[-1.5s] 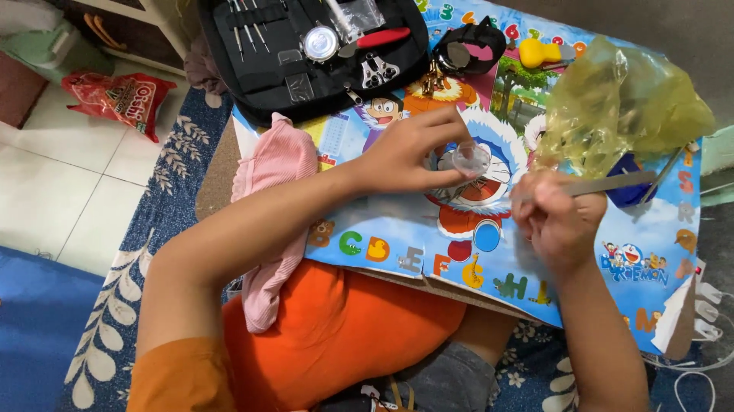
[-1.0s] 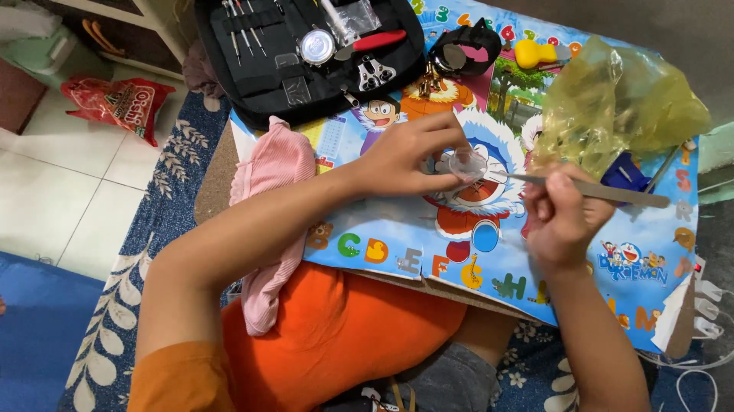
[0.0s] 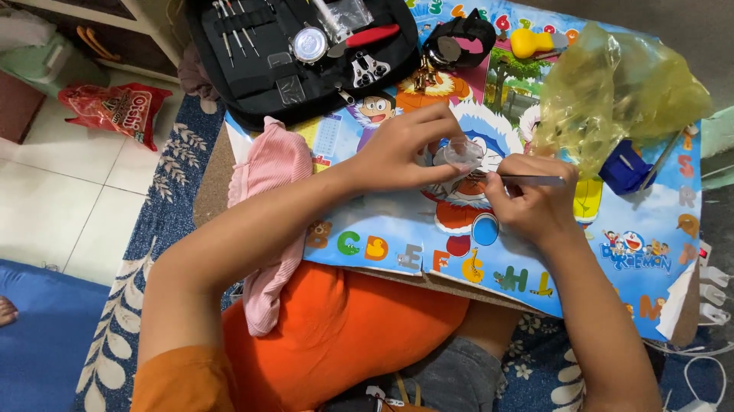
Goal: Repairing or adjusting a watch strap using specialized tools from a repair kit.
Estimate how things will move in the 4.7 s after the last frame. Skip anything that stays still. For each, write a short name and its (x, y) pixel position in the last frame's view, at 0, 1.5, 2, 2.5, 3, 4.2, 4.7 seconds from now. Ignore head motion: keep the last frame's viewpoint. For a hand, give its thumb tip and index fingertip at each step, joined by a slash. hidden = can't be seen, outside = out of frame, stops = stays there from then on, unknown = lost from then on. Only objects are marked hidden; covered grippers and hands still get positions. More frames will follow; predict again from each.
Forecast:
metal tweezers: (521, 180) hidden hidden (595, 216) (560, 174) (529, 191) (532, 183)
small clear plastic cup: (463, 157) hidden hidden (505, 206) (460, 179) (460, 169) (461, 168)

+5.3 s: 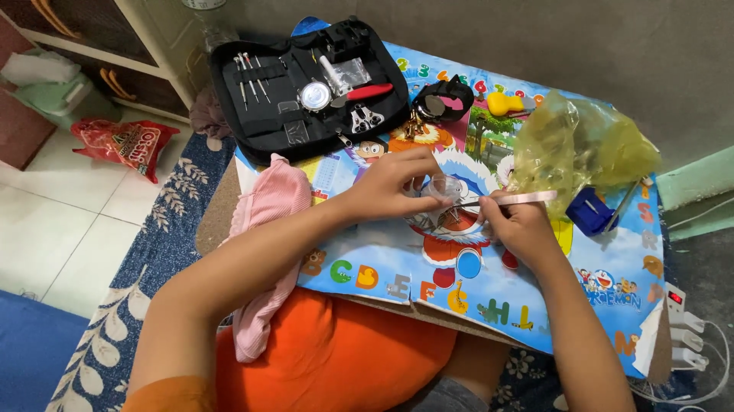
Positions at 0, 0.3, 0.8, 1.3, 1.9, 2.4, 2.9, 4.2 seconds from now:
metal tweezers: (507, 200) (513, 194) (542, 193) (540, 204) (504, 215) (505, 218) (527, 204) (508, 218)
small clear plastic cup: (444, 191) (443, 191) (446, 201) stops
left hand: (447, 204)/(439, 189) (446, 205)/(438, 188) (447, 218)/(441, 199) stops
right hand: (481, 203)/(482, 226) (494, 195)/(491, 221) (533, 188)/(510, 205) (527, 201)/(511, 217) (480, 209)/(493, 224) (484, 206)/(496, 229) (502, 199)/(499, 231) (481, 204)/(491, 222)

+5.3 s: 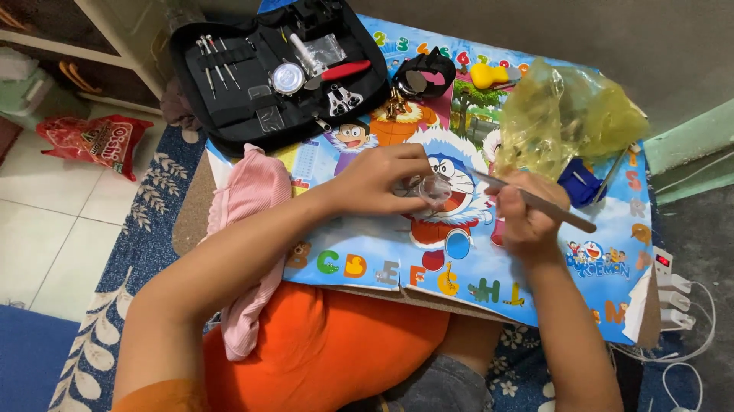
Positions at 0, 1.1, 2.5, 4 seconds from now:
metal tweezers: (532, 200) (490, 178) (512, 169) (543, 173)
small clear plastic cup: (434, 191) (418, 148) (428, 177) (430, 175)
left hand: (434, 205)/(425, 185) (424, 165)/(418, 153) (433, 193)/(429, 176) (432, 191)/(428, 176)
right hand: (501, 180)/(487, 201) (467, 174)/(467, 189) (505, 161)/(479, 176) (514, 166)/(499, 185)

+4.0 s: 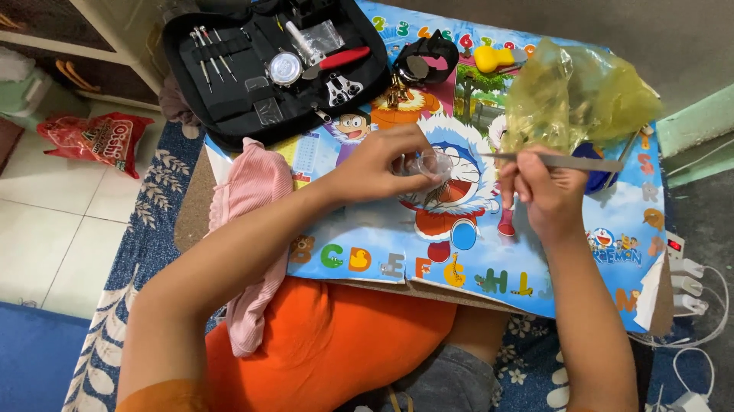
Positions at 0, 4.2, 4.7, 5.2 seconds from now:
small clear plastic cup: (434, 166) hidden hidden (395, 159)

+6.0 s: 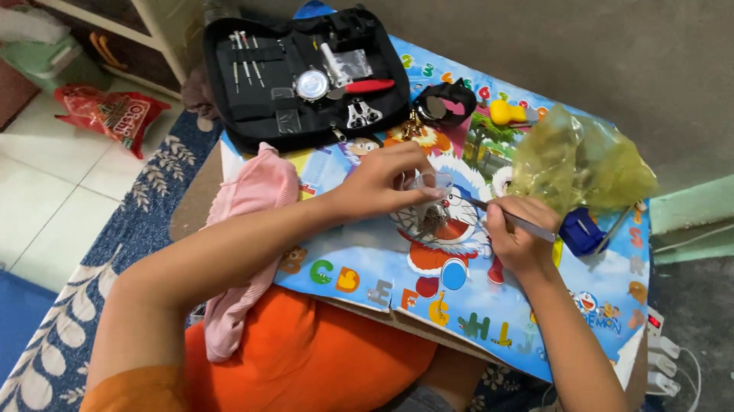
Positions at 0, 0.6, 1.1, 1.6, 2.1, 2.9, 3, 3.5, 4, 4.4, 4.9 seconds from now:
metal tweezers: (506, 217) (508, 213) (473, 240) (503, 206) (486, 199) (496, 198) (514, 199) (497, 211) (488, 198) (471, 201) (518, 204)
small clear plastic cup: (434, 185) (425, 191) (424, 203) (424, 193) (415, 166) (418, 188) (423, 194) (424, 197) (415, 170) (409, 166) (413, 185)
left hand: (437, 199)/(428, 188) (429, 205)/(421, 192) (425, 214)/(421, 200) (419, 194)/(412, 193) (420, 174)/(406, 172) (423, 194)/(414, 187) (424, 199)/(414, 190) (426, 208)/(420, 196) (419, 178)/(413, 175) (414, 177)/(407, 173) (422, 187)/(417, 183)
right hand: (489, 202)/(485, 209) (496, 197)/(481, 215) (464, 227)/(441, 221) (485, 195)/(467, 220) (474, 187)/(457, 203) (483, 188)/(469, 226) (500, 183)/(475, 221) (482, 198)/(456, 230) (471, 191)/(455, 191) (459, 196)/(443, 205) (508, 190)/(475, 214)

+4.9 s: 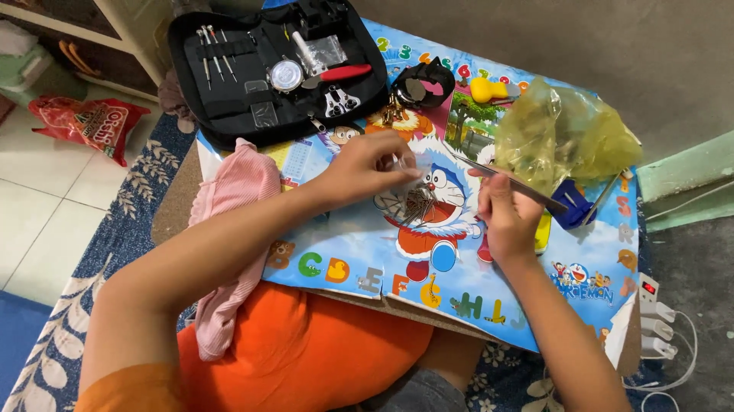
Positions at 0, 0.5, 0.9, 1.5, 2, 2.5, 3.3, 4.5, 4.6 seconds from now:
metal tweezers: (512, 183) (506, 211) (488, 210) (459, 221) (475, 195) (497, 180) (508, 182) (442, 229) (444, 226)
small clear plastic cup: (407, 171) (416, 170) (412, 157) (411, 160) (410, 162) (414, 173) (418, 183) (403, 145) (403, 144)
left hand: (416, 172)/(410, 168) (417, 177)/(411, 170) (412, 168)/(407, 161) (412, 169)/(407, 163) (411, 171)/(407, 163) (415, 178)/(410, 172) (417, 192)/(411, 183) (410, 154)/(406, 151) (409, 155)/(405, 150)
right hand: (502, 170)/(470, 196) (486, 201)/(462, 218) (460, 198)/(458, 211) (438, 203)/(442, 214) (454, 192)/(451, 225) (490, 178)/(465, 193) (502, 175)/(469, 190) (413, 214)/(412, 215) (414, 210)/(412, 215)

